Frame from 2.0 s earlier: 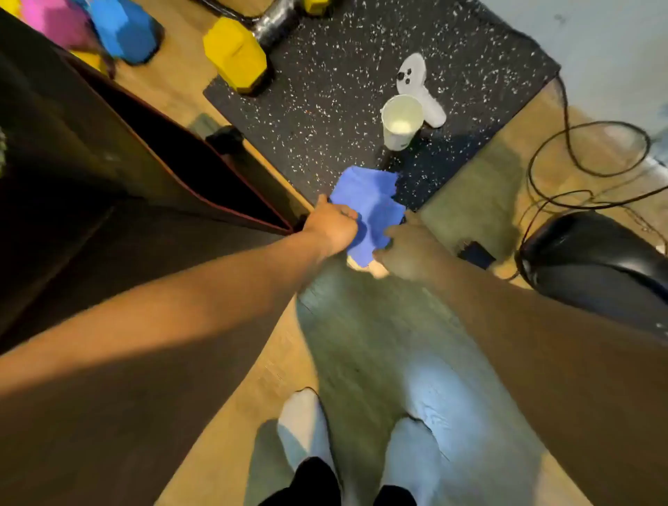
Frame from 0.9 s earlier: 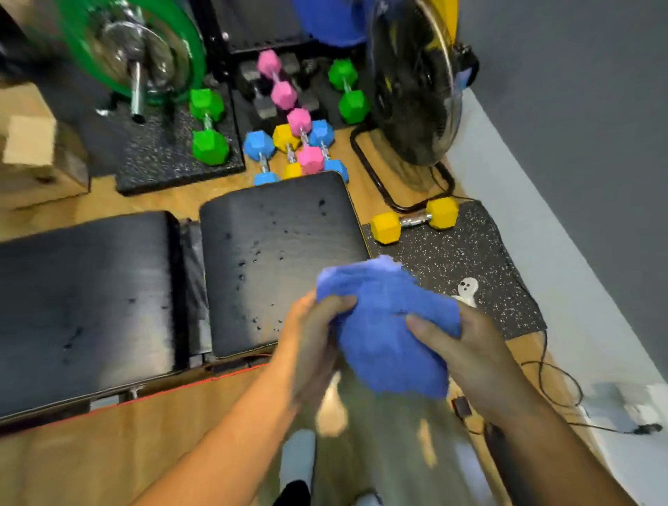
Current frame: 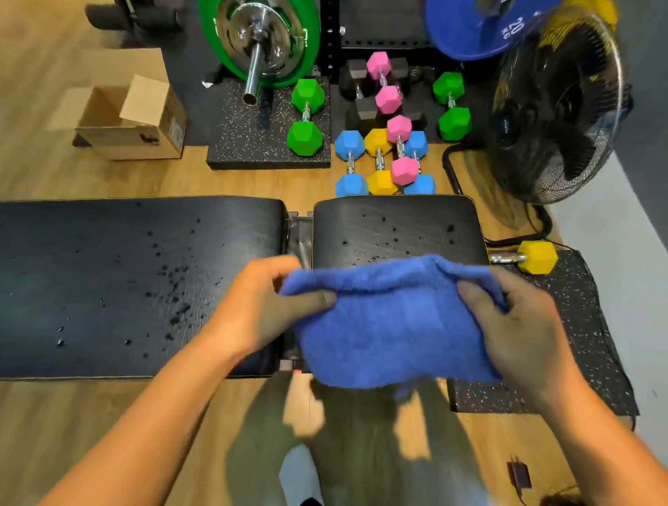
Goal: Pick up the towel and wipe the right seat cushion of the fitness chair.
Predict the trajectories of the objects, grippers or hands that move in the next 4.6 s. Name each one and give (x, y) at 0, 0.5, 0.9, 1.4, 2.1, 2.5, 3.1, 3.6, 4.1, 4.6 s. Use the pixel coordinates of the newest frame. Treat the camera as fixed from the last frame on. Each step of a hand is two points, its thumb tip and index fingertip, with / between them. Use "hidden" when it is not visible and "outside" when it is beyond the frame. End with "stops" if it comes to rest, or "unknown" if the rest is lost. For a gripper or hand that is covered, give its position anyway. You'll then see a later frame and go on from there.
blue towel: (395, 321) (379, 301) (374, 229) (366, 264) (362, 250) (366, 318) (397, 232) (428, 258) (407, 340) (344, 221)
left hand: (335, 298)/(308, 299) (380, 321)/(367, 287) (372, 243)/(365, 212) (365, 279)/(356, 247) (358, 262)/(345, 233) (366, 345)/(355, 308) (407, 246)/(394, 216) (444, 286)/(431, 249) (418, 383)/(406, 338) (341, 227)/(327, 211)
right hand: (458, 284)/(446, 285) (392, 301)/(399, 274) (380, 230)/(387, 207) (370, 267)/(376, 242) (366, 252)/(371, 229) (374, 321)/(380, 288) (413, 226)/(417, 208) (453, 256)/(444, 234) (420, 360)/(418, 321) (342, 211)/(343, 190)

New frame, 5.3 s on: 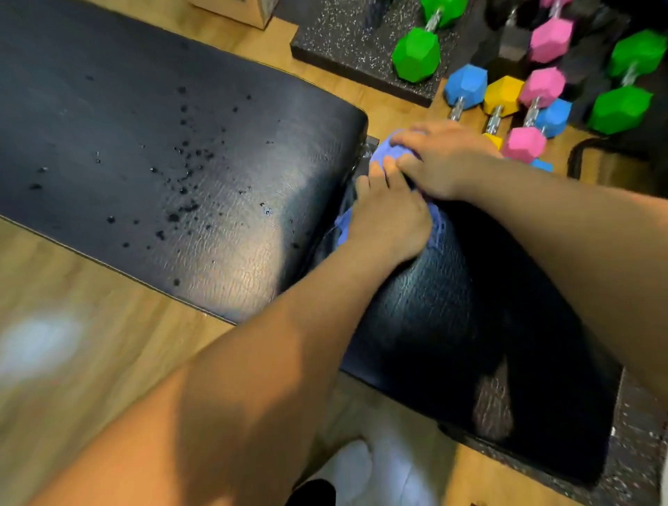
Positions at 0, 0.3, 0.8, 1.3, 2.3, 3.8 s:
blue towel: (397, 177) (427, 175) (556, 181) (537, 366) (423, 390) (508, 311)
left hand: (408, 192)/(395, 165) (429, 178)/(413, 160) (553, 195)/(542, 170) (555, 436)/(592, 392) (391, 460)/(418, 405) (510, 327)/(508, 272)
right hand: (398, 157)/(396, 144) (427, 149)/(443, 142) (567, 195)/(581, 177) (590, 441)/(587, 409) (447, 434)/(470, 380) (534, 325)/(550, 277)

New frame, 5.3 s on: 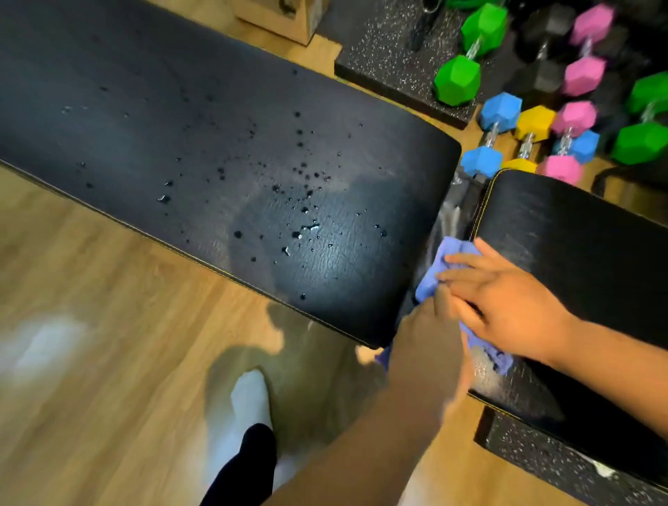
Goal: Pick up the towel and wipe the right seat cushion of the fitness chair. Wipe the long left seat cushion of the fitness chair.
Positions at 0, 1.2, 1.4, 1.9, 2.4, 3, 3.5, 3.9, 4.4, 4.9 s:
blue towel: (447, 297) (326, 206) (323, 97) (315, 232) (359, 136) (341, 202) (373, 127) (343, 185) (315, 213) (325, 100)
left hand: (455, 329)/(446, 296) (277, 177)/(283, 152) (226, 98)/(231, 96) (302, 251)/(298, 214) (340, 153)/(339, 114) (323, 216)/(329, 178) (363, 131)/(369, 100) (328, 196)/(332, 161) (302, 224)/(305, 188) (310, 106)/(316, 72)
right hand: (451, 298)/(443, 300) (363, 160)/(367, 155) (415, 117)/(422, 112) (317, 255)/(342, 222) (358, 153)/(384, 119) (344, 212)/(374, 180) (374, 133)/(398, 102) (345, 192)/(363, 158) (318, 217)/(329, 183) (328, 106)/(346, 80)

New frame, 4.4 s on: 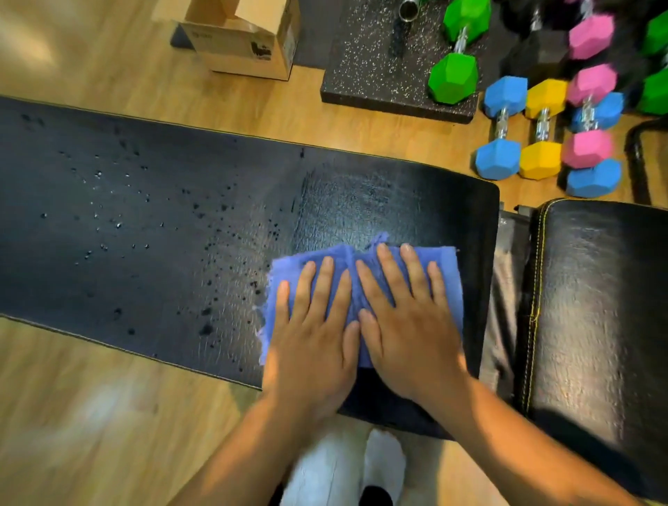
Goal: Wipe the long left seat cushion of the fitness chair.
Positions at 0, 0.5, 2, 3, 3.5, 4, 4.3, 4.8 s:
blue towel: (360, 305) (338, 173) (201, 346) (186, 238) (106, 225) (61, 231) (28, 268) (15, 145)
left hand: (351, 322)/(342, 276) (324, 186)/(321, 146) (173, 377)/(186, 332) (169, 249)/(172, 213) (83, 237)/(93, 202) (36, 246)/(48, 212) outside/(22, 251) outside/(4, 131)
right hand: (365, 310)/(365, 266) (343, 181)/(355, 145) (196, 373)/(215, 329) (186, 253)/(204, 213) (103, 232)/(129, 193) (64, 243)/(88, 204) (27, 273)/(49, 232) (16, 146)/(20, 107)

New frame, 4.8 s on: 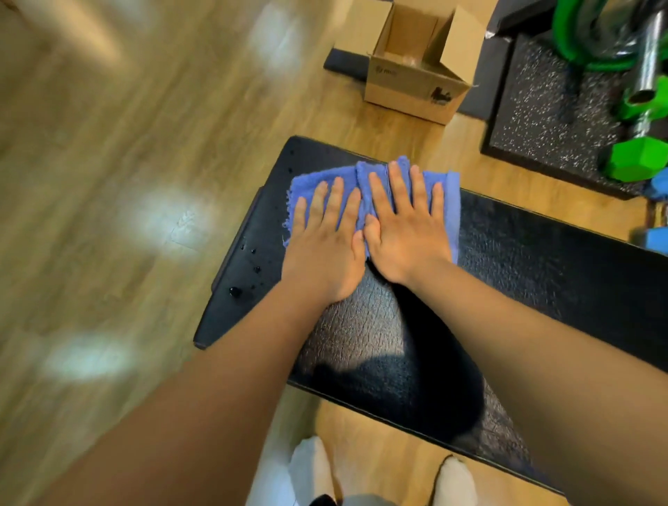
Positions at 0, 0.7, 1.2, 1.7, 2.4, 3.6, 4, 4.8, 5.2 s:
blue towel: (371, 214) (311, 233) (284, 311) (280, 315) (377, 368) (245, 255) (274, 188) (448, 182) (488, 201)
left hand: (358, 233)/(347, 193) (297, 246)/(288, 208) (265, 330)/(250, 292) (266, 339)/(248, 310) (378, 395)/(341, 362) (230, 281)/(234, 283) (271, 203)/(261, 206) (450, 176)/(428, 189) (485, 194)/(465, 195)
right hand: (372, 215)/(379, 173) (313, 238)/(316, 197) (278, 317)/(285, 270) (279, 332)/(280, 285) (399, 394)/(381, 347) (231, 269)/(243, 260) (254, 185)/(278, 189) (455, 181)/(456, 191) (492, 199)/(496, 216)

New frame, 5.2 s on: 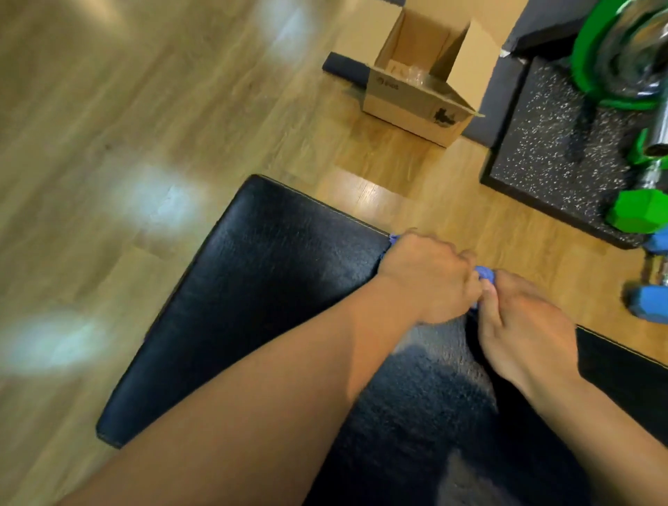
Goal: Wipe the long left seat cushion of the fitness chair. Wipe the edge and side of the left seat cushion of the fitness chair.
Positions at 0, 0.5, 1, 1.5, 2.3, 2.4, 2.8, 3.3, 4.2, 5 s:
blue towel: (480, 280) (271, 183) (406, 253) (474, 286) (595, 350) (647, 372) outside outside outside outside
left hand: (478, 272)/(455, 262) (257, 177)/(260, 185) (408, 255)/(391, 247) (476, 280)/(451, 274) (612, 342)/(570, 336) (666, 366)/(617, 358) outside outside outside outside
right hand: (485, 282)/(487, 298) (270, 178)/(287, 178) (427, 261)/(424, 261) (491, 286)/(488, 289) (625, 352)/(610, 353) outside/(660, 378) outside outside outside outside

